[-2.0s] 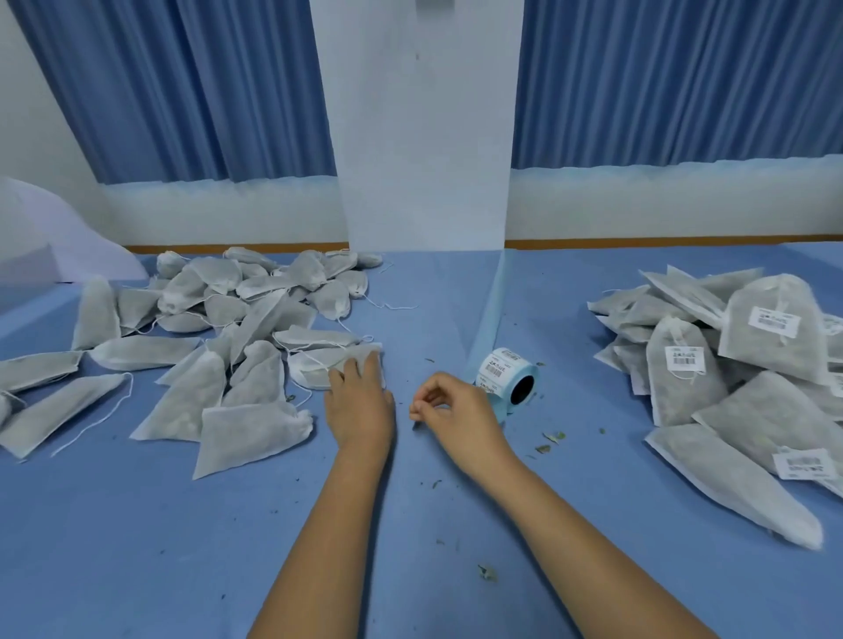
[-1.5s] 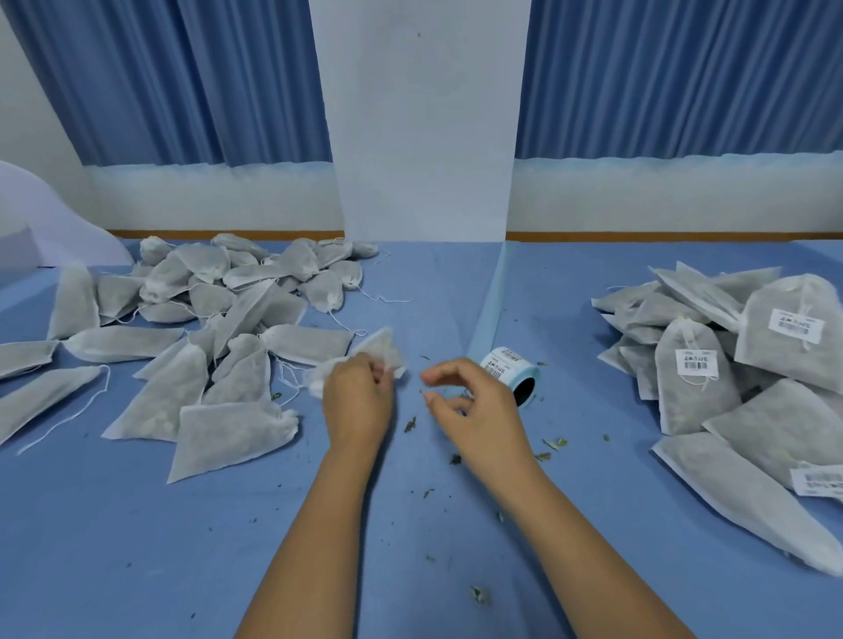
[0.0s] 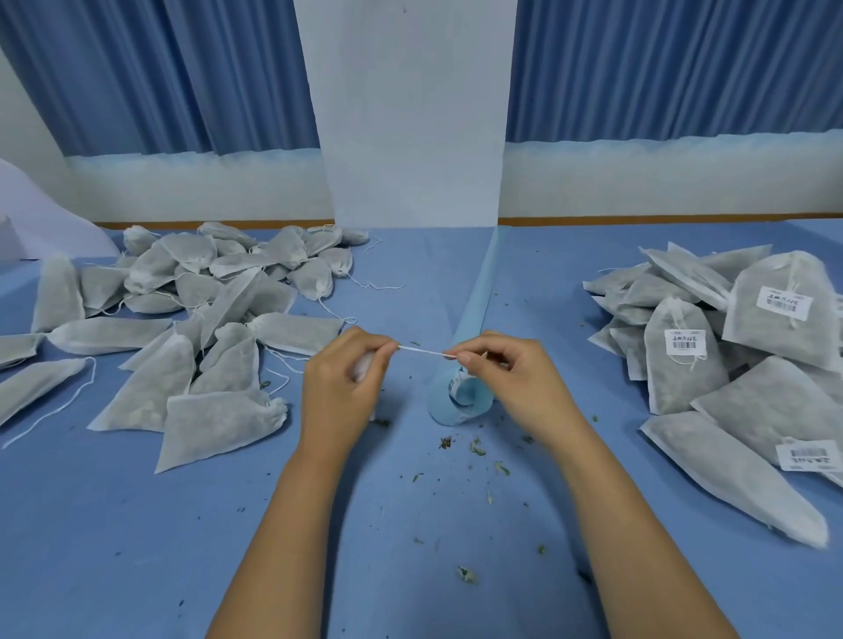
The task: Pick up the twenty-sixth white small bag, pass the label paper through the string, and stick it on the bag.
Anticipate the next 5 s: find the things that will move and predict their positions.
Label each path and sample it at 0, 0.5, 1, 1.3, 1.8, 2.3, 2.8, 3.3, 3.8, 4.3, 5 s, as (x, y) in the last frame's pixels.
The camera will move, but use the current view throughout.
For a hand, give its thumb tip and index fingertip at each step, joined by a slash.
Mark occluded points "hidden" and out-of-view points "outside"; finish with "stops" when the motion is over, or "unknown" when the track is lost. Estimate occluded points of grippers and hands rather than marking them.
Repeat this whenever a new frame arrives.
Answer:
white drawstring bag: (361, 370) (384, 419) (390, 415) (394, 420) (397, 425) (404, 437) (390, 432) (398, 407) (392, 389) (380, 368) (392, 336)
label roll with blue backing strip: (485, 369) (485, 369) (485, 369) (485, 369) (485, 369) (485, 369) (485, 369) (485, 369) (485, 369) (481, 361) (494, 354)
left hand: (391, 344)/(395, 353) (411, 354)/(423, 347) (434, 374)/(439, 379) (418, 360)/(422, 369) (419, 360)/(427, 375) (419, 356)/(430, 369) (406, 349)/(413, 366) (404, 354)/(383, 374) (365, 331)/(365, 342) (379, 342)/(373, 314) (400, 361)/(412, 352)
right hand: (459, 350)/(444, 353) (429, 385)/(427, 399) (447, 356)/(442, 359) (425, 374)/(421, 382) (437, 357)/(438, 370) (425, 363)/(430, 372) (486, 341)/(481, 347) (442, 343)/(440, 355) (406, 382)/(407, 388) (450, 401)/(463, 385) (444, 355)/(444, 369)

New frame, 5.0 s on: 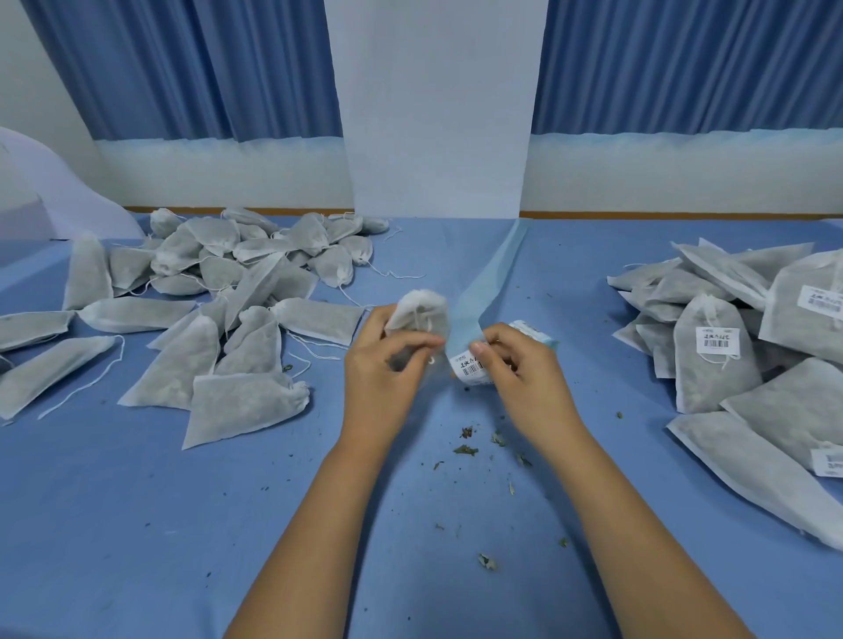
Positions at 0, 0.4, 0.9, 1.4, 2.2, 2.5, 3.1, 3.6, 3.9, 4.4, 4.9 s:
white drawstring bag: (418, 323) (448, 334) (439, 326) (449, 337) (423, 372) (440, 388) (451, 392) (466, 412) (449, 390) (556, 383) (623, 327)
label roll with blue backing strip: (529, 343) (528, 343) (516, 343) (512, 346) (512, 352) stops
white barcode label: (466, 366) (459, 365) (461, 349) (461, 356) (426, 334) (461, 362) (470, 349) (458, 377) (448, 365) (609, 362) (724, 313)
left hand: (425, 348)/(438, 340) (469, 374)/(465, 337) (451, 351)/(444, 320) (460, 358)/(462, 347) (413, 333)/(428, 352) (454, 353)/(462, 362) (461, 381)/(468, 360) (474, 404)/(482, 352) (447, 367)/(454, 335) (601, 327)/(578, 297) (719, 299)/(655, 293)
right hand: (470, 344)/(469, 358) (462, 350)/(465, 353) (479, 356)/(493, 354) (467, 362)/(477, 352) (488, 334)/(487, 343) (469, 354)/(469, 356) (481, 347)/(490, 336) (468, 373)/(464, 365) (507, 356)/(485, 346) (609, 368)/(607, 375) (752, 373)/(741, 379)

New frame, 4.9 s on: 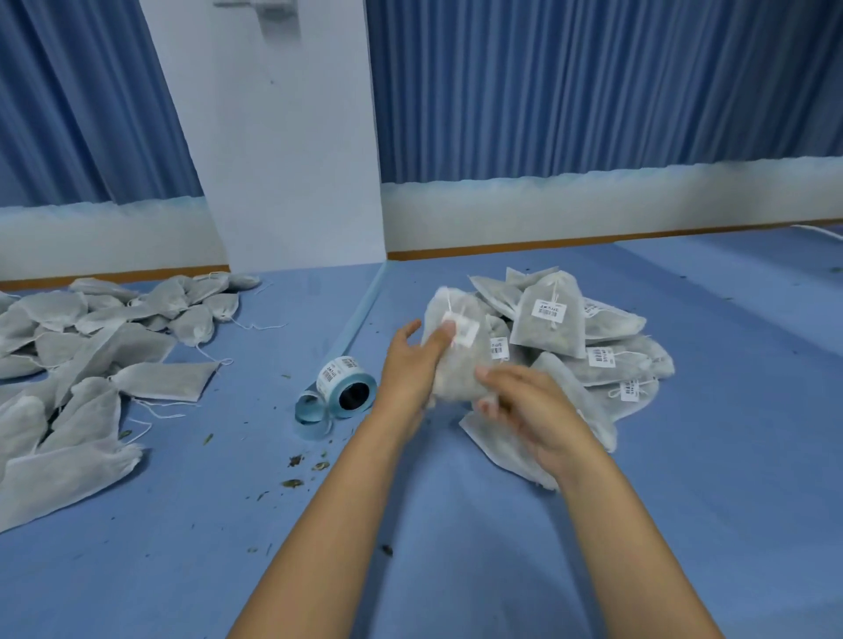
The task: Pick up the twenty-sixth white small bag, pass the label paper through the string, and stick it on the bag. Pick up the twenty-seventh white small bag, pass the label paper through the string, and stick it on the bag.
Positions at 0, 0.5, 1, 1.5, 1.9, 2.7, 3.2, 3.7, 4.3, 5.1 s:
white drawstring bag: (458, 347) (407, 301) stops
white drawstring bag: (59, 480) (59, 480) (59, 480) (41, 474) (238, 391) (267, 396) (255, 431) (248, 426) (252, 430) (252, 442)
left hand: (450, 320)/(428, 319) (448, 358)/(462, 375) (243, 394)/(261, 386) (129, 453)/(151, 435) (272, 379)/(276, 339) (302, 378)/(304, 386) (282, 377)/(288, 372) (304, 399)/(306, 400) (287, 380)/(286, 382) (286, 380)/(288, 385)
right hand: (477, 371)/(472, 377) (438, 374)/(420, 373) (267, 415)/(245, 411) (233, 439)/(215, 435) (299, 398)/(280, 369) (336, 364)/(324, 369) (300, 390)/(296, 397) (309, 372)/(308, 376) (294, 386)/(289, 393) (289, 380)/(289, 386)

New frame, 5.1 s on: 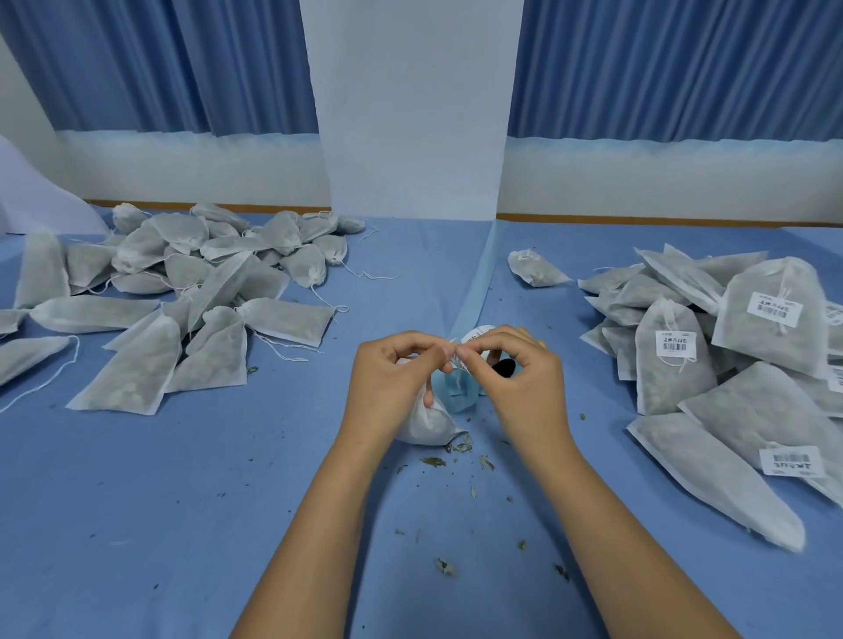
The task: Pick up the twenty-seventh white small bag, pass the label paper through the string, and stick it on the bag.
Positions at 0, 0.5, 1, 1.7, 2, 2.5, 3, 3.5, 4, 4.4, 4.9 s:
white drawstring bag: (427, 419) (430, 420) (432, 420) (422, 424) (428, 421) (398, 374) (391, 369) (421, 404) (422, 416) (387, 432) (389, 442)
label roll with blue backing strip: (490, 354) (490, 354) (490, 354) (490, 354) (490, 354) (490, 354) (485, 351) (491, 348) (486, 349) (522, 341) (543, 343)
left hand: (446, 347)/(457, 354) (453, 346)/(462, 352) (457, 347)/(468, 356) (458, 382)/(466, 379) (426, 360)/(432, 371) (367, 318)/(354, 327) (389, 335)/(378, 320) (421, 390)/(467, 404) (430, 388)/(470, 364) (421, 398)/(460, 372) (422, 411)/(459, 391)
right hand: (453, 348)/(457, 355) (458, 353)/(462, 366) (454, 353)/(460, 365) (536, 326)/(535, 327) (531, 314)/(528, 318) (422, 384)/(423, 390) (466, 363)/(461, 353) (486, 368)/(488, 369) (489, 362)/(480, 350) (478, 355)/(470, 346) (456, 376)/(474, 361)

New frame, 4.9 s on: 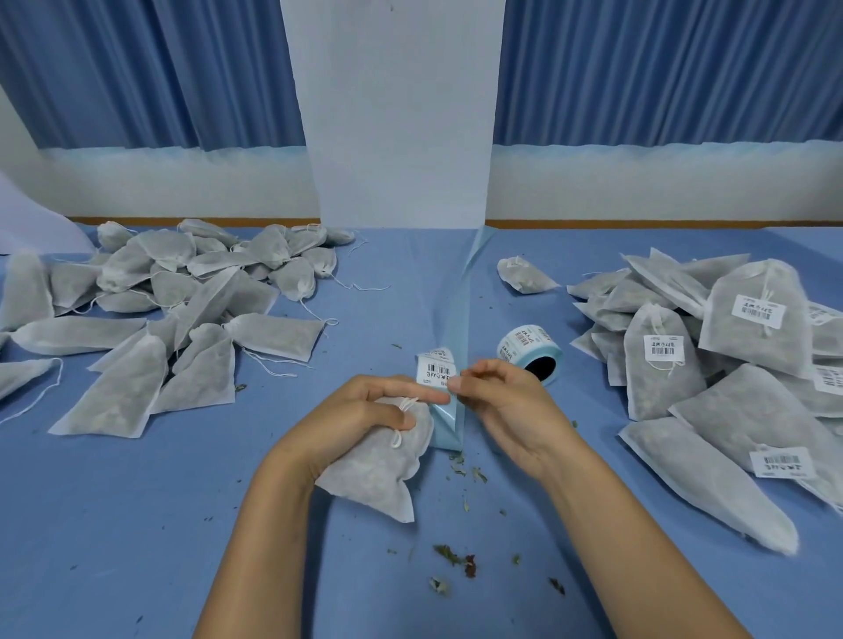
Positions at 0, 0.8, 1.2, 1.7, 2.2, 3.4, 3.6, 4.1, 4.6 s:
white drawstring bag: (379, 458) (402, 374) (404, 393) (383, 399) (410, 404) (420, 390) (424, 400) stops
white barcode label: (435, 372) (437, 379) (436, 375) (402, 339) (440, 366) (489, 353) (466, 376) (449, 377) (481, 337)
left hand: (411, 425)/(448, 403) (441, 384)/(444, 373) (431, 388)/(439, 393) (385, 339)/(398, 351) (429, 357)/(438, 363) (425, 365)/(409, 364) (436, 375)/(451, 355) (424, 374)/(437, 370) (432, 373)/(426, 318)
right hand: (445, 388)/(463, 373) (447, 386)/(450, 368) (443, 397)/(453, 381) (462, 356)/(471, 394) (445, 349)/(445, 390) (474, 376)/(485, 371) (462, 397)/(457, 391) (455, 391)/(463, 383) (498, 335)/(498, 340)

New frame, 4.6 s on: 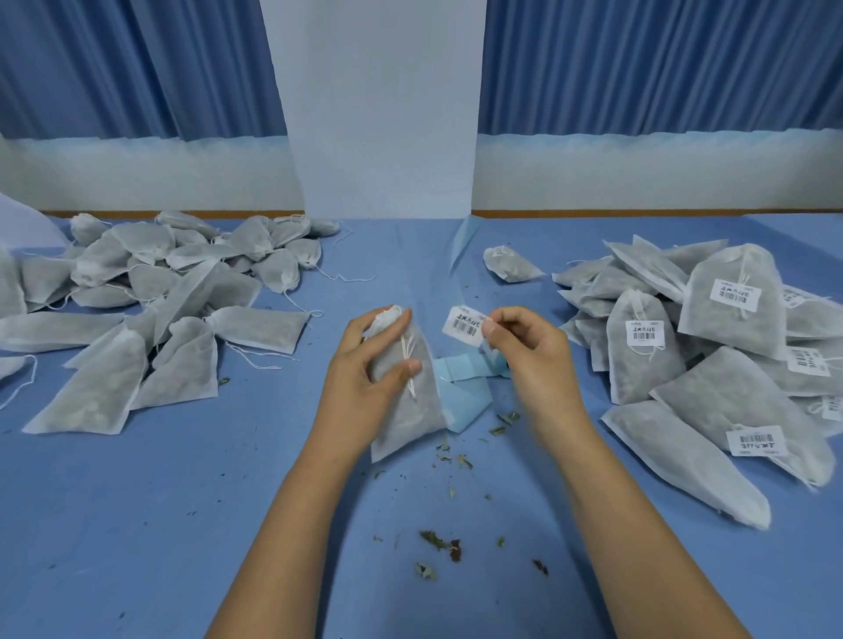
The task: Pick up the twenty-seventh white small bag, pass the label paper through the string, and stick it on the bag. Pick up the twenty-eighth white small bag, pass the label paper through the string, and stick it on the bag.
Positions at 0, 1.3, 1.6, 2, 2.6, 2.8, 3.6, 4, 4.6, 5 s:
white drawstring bag: (404, 389) (476, 365) (565, 345) (700, 282) stops
white drawstring bag: (258, 328) (258, 328) (258, 328) (258, 328) (258, 328) (258, 328) (413, 322) (374, 280) (366, 374) (361, 362)
white barcode label: (465, 325) (482, 344) (584, 328) (728, 276) stops
left hand: (416, 362)/(409, 307) (468, 305)/(449, 262) (572, 297)/(550, 299) (602, 302)/(592, 308) (318, 349)/(321, 335) (295, 366)/(278, 337) (361, 301)/(373, 288) (357, 303)/(379, 312) (340, 310)/(310, 287) (385, 335)/(385, 350)
right hand: (481, 322)/(481, 327) (500, 335)/(496, 340) (585, 371)/(575, 367) (647, 316)/(638, 313) (378, 383)/(369, 383) (348, 401)/(335, 408) (403, 332)/(400, 307) (372, 342)/(389, 313) (390, 350)/(379, 369) (408, 336)/(397, 347)

